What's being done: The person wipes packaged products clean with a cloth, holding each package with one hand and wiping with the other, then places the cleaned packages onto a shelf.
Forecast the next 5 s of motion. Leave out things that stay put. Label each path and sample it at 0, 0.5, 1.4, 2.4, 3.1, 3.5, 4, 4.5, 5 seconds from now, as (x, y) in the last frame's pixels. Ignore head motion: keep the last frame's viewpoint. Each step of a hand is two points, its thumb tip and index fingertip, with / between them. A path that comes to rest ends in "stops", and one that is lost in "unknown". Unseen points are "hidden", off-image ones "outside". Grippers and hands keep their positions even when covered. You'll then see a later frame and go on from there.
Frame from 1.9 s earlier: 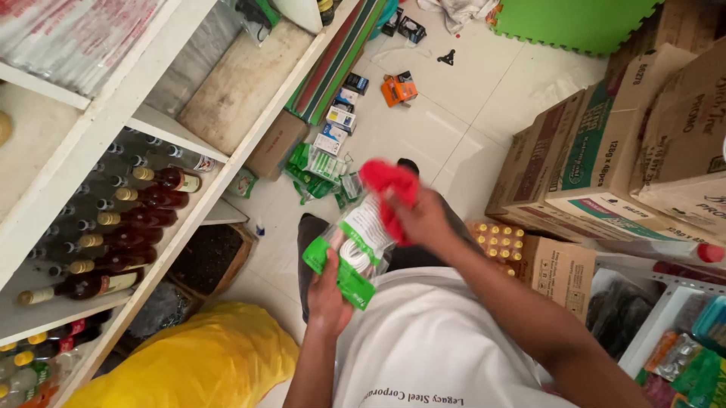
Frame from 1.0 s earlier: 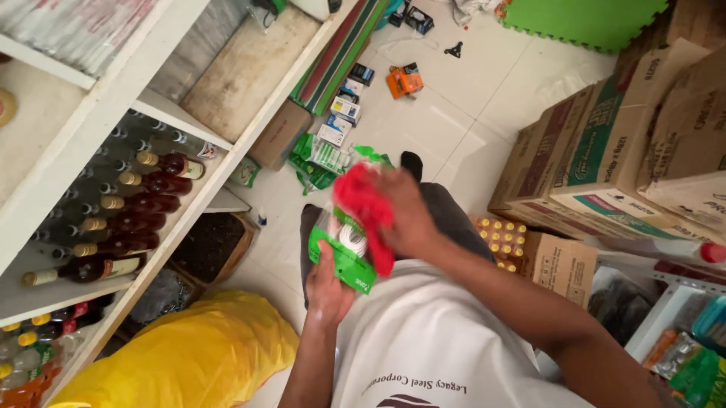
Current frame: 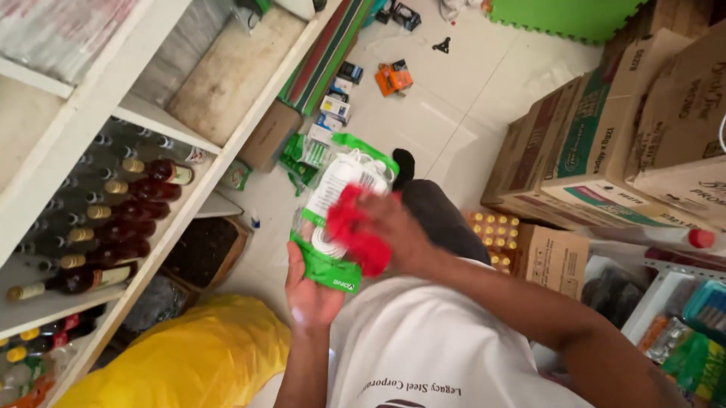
red cloth: (356, 229) (338, 250) (427, 174) (415, 179) (384, 209) (399, 168) (388, 170) (354, 219) (336, 244)
clear and green packet with white cord: (343, 211) (352, 196) (385, 232) (391, 239) (366, 235) (372, 230) (359, 222) (342, 213) (332, 202)
left hand: (289, 243)/(315, 213) (304, 246)/(328, 225) (354, 248)/(376, 229) (375, 245)/(393, 226) (361, 240)/(385, 234) (343, 245)/(364, 223) (325, 247)/(349, 224) (299, 245)/(321, 211) (283, 241)/(308, 209)
right hand: (364, 262)/(353, 230) (353, 276)/(329, 255) (412, 158)/(412, 153) (406, 184)/(406, 173) (383, 213)/(381, 200) (392, 164)/(391, 164) (383, 165)/(381, 157) (358, 243)/(347, 216) (350, 281)/(331, 238)

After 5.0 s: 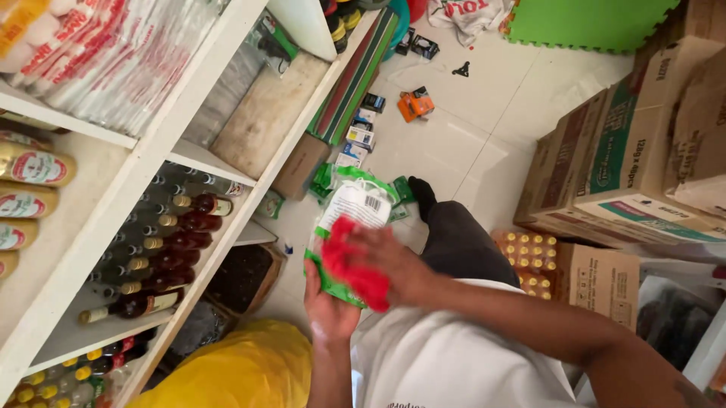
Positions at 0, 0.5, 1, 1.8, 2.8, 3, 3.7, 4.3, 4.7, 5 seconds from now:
red cloth: (354, 263) (362, 259) (361, 275) (382, 226) (382, 215) (359, 234) (368, 230) (401, 177) (396, 210) (405, 179)
clear and green packet with white cord: (349, 224) (357, 226) (350, 222) (336, 233) (384, 259) (371, 250) (352, 232) (370, 207) (344, 222) (395, 231)
left hand: (305, 261)/(328, 231) (308, 260)/(332, 232) (306, 261)/(332, 232) (295, 258)/(317, 228) (372, 256)/(385, 237) (367, 250)/(389, 235) (357, 241)/(377, 228) (379, 237)/(390, 221) (354, 251)/(364, 221) (386, 249)/(410, 239)
right hand: (369, 298)/(348, 258) (378, 289)/(354, 263) (379, 293)/(358, 268) (388, 253)/(374, 230) (377, 226)/(376, 198) (367, 257)/(356, 229) (368, 247)/(361, 227) (399, 197)/(397, 186) (389, 231)/(385, 212) (409, 172)/(393, 169)

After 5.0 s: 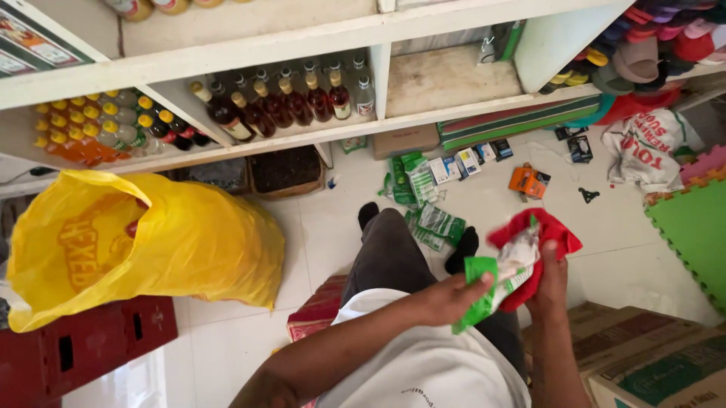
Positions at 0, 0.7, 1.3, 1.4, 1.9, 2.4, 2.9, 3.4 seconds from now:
red cloth: (541, 244) (558, 261) (585, 257) (579, 249) (514, 233) (511, 247) (525, 254) (507, 312)
clear and green packet with white cord: (504, 272) (489, 262) (470, 247) (458, 239) (451, 232) (456, 231) (458, 237) (435, 259)
left hand: (490, 279)/(501, 288) (457, 260)/(465, 262) (430, 240)/(439, 244) (422, 233)/(423, 250) (426, 235)/(433, 235) (428, 225)/(441, 233) (429, 234)/(441, 241) (394, 238)/(406, 230)
right hand: (556, 243)/(536, 227) (565, 240)/(553, 238) (584, 246)/(584, 245) (567, 247)/(563, 246) (502, 239)/(500, 231) (498, 252)/(520, 231) (507, 251)/(510, 242) (503, 295)/(504, 270)

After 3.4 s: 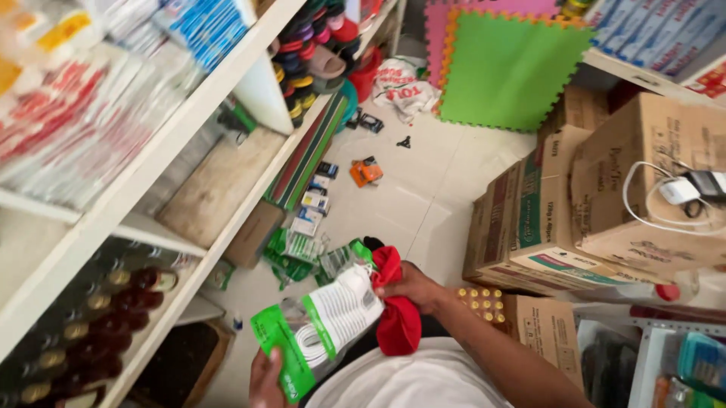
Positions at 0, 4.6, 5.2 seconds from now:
red cloth: (395, 300) (329, 302) (325, 292)
clear and green packet with white cord: (323, 320) hidden (328, 294)
right hand: (378, 295)/(366, 274) (326, 339)/(325, 307) (318, 322)/(313, 283)

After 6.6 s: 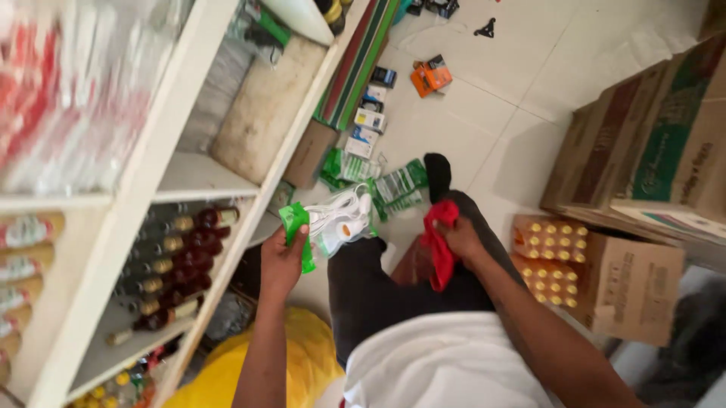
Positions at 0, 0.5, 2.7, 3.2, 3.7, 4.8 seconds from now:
red cloth: (440, 236) (449, 220) hidden hidden (443, 198) (449, 185)
clear and green packet with white cord: (331, 221) outside outside outside outside outside
left hand: (307, 227)/(310, 229) (280, 63)/(275, 59) (289, 32)/(253, 39) (290, 22)/(249, 16) (291, 44)/(257, 38) (398, 157)/(396, 153)
right hand: (434, 221)/(431, 219) (444, 206)/(440, 210) unknown

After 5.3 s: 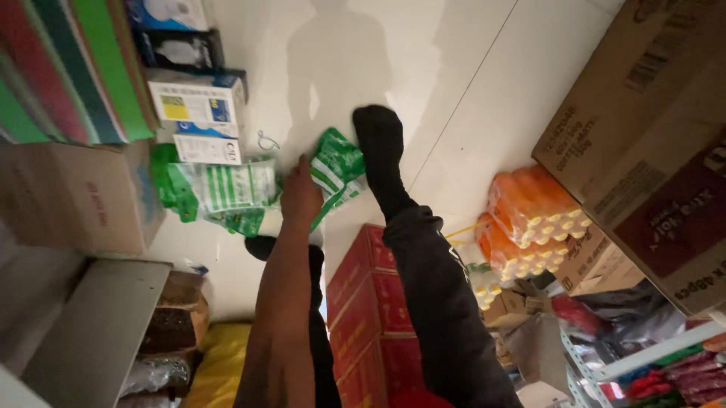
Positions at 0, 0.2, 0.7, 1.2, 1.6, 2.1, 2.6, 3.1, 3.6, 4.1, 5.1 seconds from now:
left hand: (316, 188)/(302, 155) (319, 201)/(319, 192) (351, 330)/(344, 316) outside unknown

